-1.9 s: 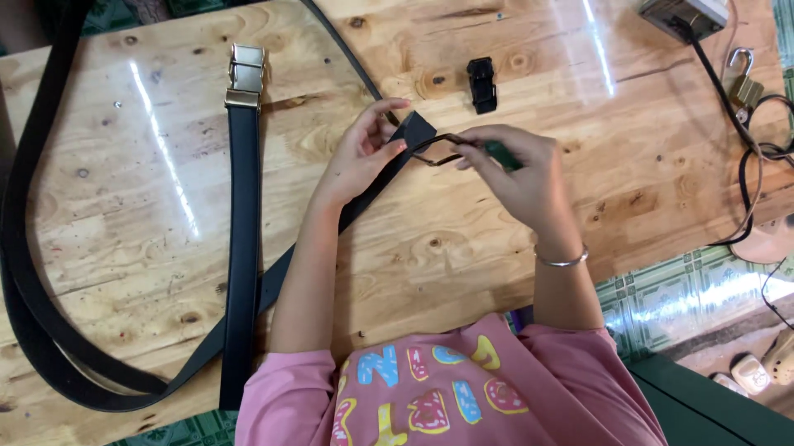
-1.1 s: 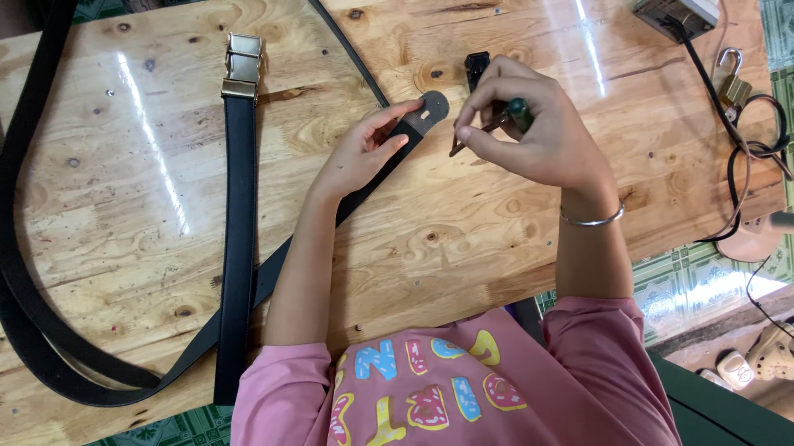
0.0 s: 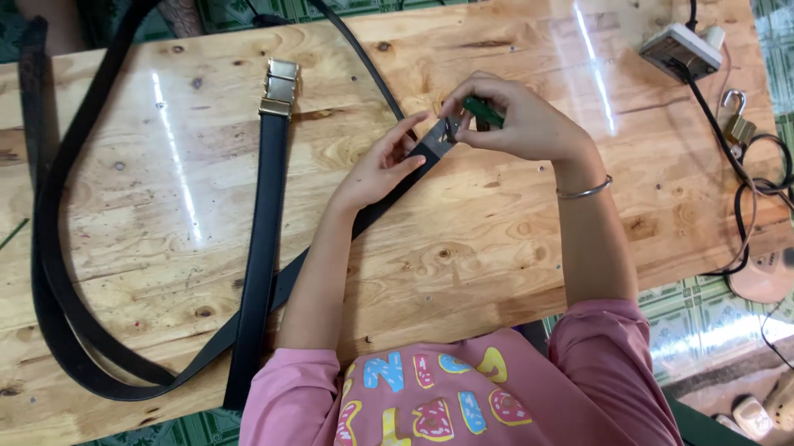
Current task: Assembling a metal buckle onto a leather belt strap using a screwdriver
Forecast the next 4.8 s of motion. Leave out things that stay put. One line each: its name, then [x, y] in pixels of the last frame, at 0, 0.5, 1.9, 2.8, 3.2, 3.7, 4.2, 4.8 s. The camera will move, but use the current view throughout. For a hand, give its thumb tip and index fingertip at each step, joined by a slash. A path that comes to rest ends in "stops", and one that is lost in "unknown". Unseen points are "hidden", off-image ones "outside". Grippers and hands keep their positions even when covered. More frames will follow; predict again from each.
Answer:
green-handled screwdriver: [485, 113] [486, 103] [492, 137] [495, 130] [497, 117] [493, 115] [487, 114] [487, 110]
left hand: [423, 157]/[430, 116] [426, 157]/[436, 119] [425, 158]/[431, 131] [423, 153]/[425, 112] [424, 154]/[440, 115] [412, 156]/[427, 150] [422, 158]/[411, 134] [419, 153]/[416, 146]
right hand: [460, 128]/[442, 114] [474, 113]/[447, 86] [461, 119]/[464, 128] [465, 115]/[463, 106] [462, 114]/[456, 100] [458, 112]/[453, 102] [456, 116]/[453, 110] [458, 111]/[454, 103]

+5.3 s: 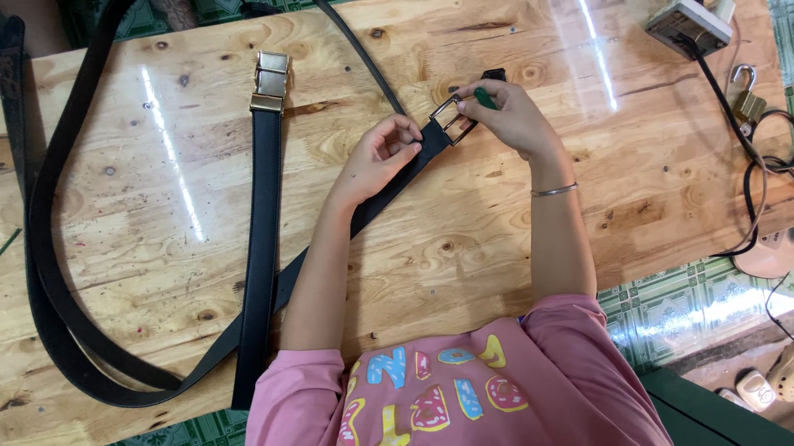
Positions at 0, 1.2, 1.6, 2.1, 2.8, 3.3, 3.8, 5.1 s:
metal pin buckle: [454, 120] hidden [464, 146] [451, 133] stops
green-handled screwdriver: [488, 100] [407, 113] [479, 104] [471, 158] [465, 164] [458, 160] [449, 182] [459, 158]
left hand: [420, 146]/[419, 139] [437, 162]/[450, 160] [435, 163]/[451, 154] [440, 164]/[449, 143] [435, 161]/[444, 140] stops
right hand: [458, 103]/[453, 98] [406, 117]/[405, 114] [451, 115]/[451, 110] [449, 165]/[446, 150] [440, 165]/[436, 156] [433, 159]/[433, 153] [435, 166]/[430, 163] [433, 163]/[424, 152]

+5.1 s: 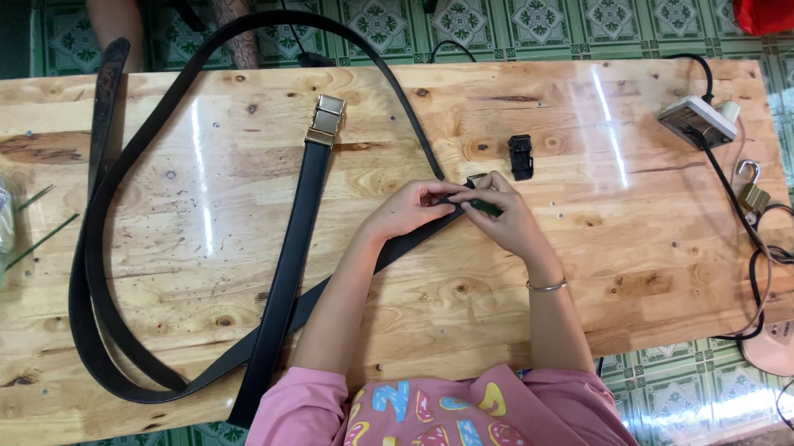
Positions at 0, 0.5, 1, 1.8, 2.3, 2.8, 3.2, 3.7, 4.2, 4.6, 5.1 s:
long black leather belt strap: [237, 354] [242, 347] [241, 347] [238, 347] [247, 343] [250, 341] [251, 339] [244, 341] stops
green-handled screwdriver: [486, 207] [488, 209] [489, 207] [487, 210] [541, 206] [501, 214] [501, 213] [508, 197] [496, 201] [492, 205] hidden
right hand: [462, 208]/[455, 197] [464, 205]/[457, 196] [463, 203]/[460, 194] [463, 201]/[459, 194] [575, 192]/[543, 179] [516, 205]/[496, 215] [496, 205]/[492, 215] [523, 181]/[506, 191] [507, 183]/[505, 178] [499, 186]/[496, 181] [445, 181]/[445, 160]

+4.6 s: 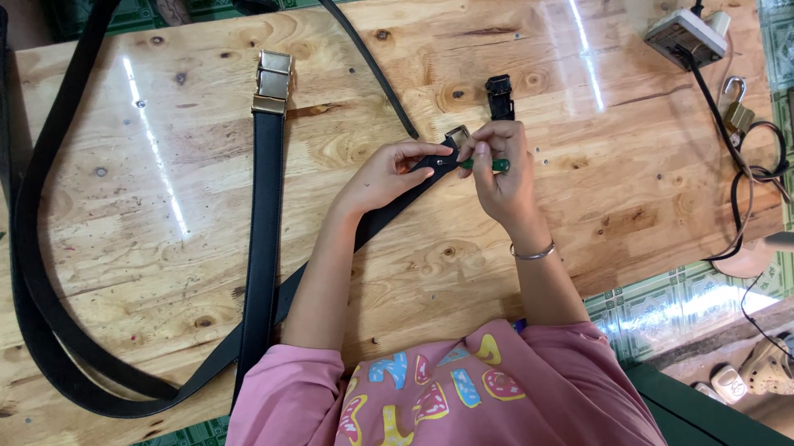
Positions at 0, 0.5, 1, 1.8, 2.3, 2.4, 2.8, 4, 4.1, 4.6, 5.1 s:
green-handled screwdriver: [476, 165] hidden hidden [453, 151] [464, 145] [458, 149] [450, 142] [453, 150] [452, 151] [459, 142] [457, 145]
left hand: [435, 176]/[452, 150] [434, 173]/[447, 156] [435, 173]/[452, 146] [433, 173]/[452, 147] [438, 168]/[456, 139] [440, 168]/[454, 135] [435, 167]/[451, 131] [433, 169]/[444, 141] [433, 169]/[445, 143] stops
right hand: [483, 143]/[479, 137] [422, 145]/[420, 122] [453, 147]/[437, 124] [461, 146]/[449, 131] [460, 161]/[446, 134] [460, 156]/[440, 129] [452, 141]/[437, 124] [452, 160]/[433, 132] [461, 159]/[437, 130] [466, 145]/[450, 129] [456, 148]/[448, 127]

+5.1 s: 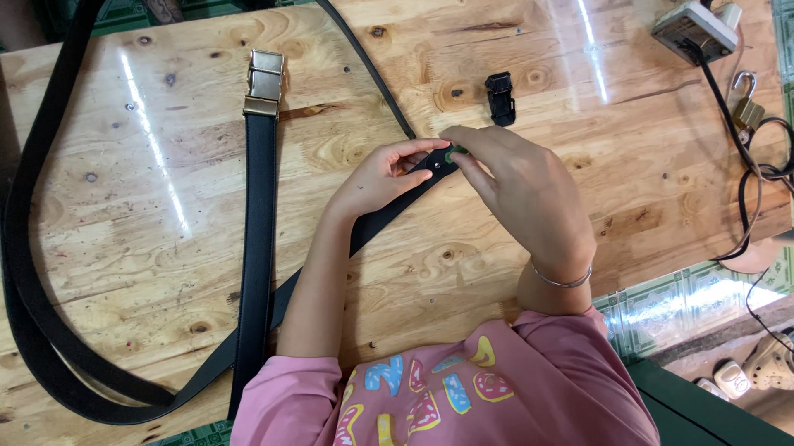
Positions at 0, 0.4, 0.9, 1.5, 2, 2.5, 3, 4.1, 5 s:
green-handled screwdriver: [454, 155] [449, 158] [453, 159] [462, 162] [469, 164] [452, 174] [456, 157] [455, 152] [455, 164]
right hand: [453, 159]/[445, 137] [459, 161]/[439, 144] [459, 165]/[443, 134] [448, 175]/[437, 157] [444, 167]/[463, 163] [447, 186]/[438, 168] [453, 167]/[440, 147] [451, 163]/[437, 142] [442, 169]/[443, 158]

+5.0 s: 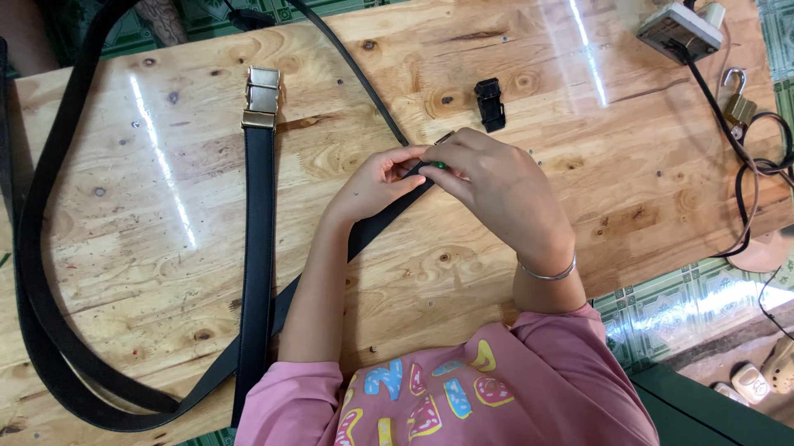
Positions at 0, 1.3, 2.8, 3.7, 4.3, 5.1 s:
long black leather belt strap: [222, 364] [215, 375] stops
metal pin buckle: [444, 139] hidden [440, 169] hidden hidden hidden
green-handled screwdriver: [440, 166] [442, 157] [474, 142] [448, 155] [437, 171] [441, 162]
right hand: [427, 170]/[429, 161] [423, 164]/[432, 160] [460, 148]/[458, 133] [433, 163]/[434, 157] [426, 176]/[421, 174] [426, 163]/[431, 165]

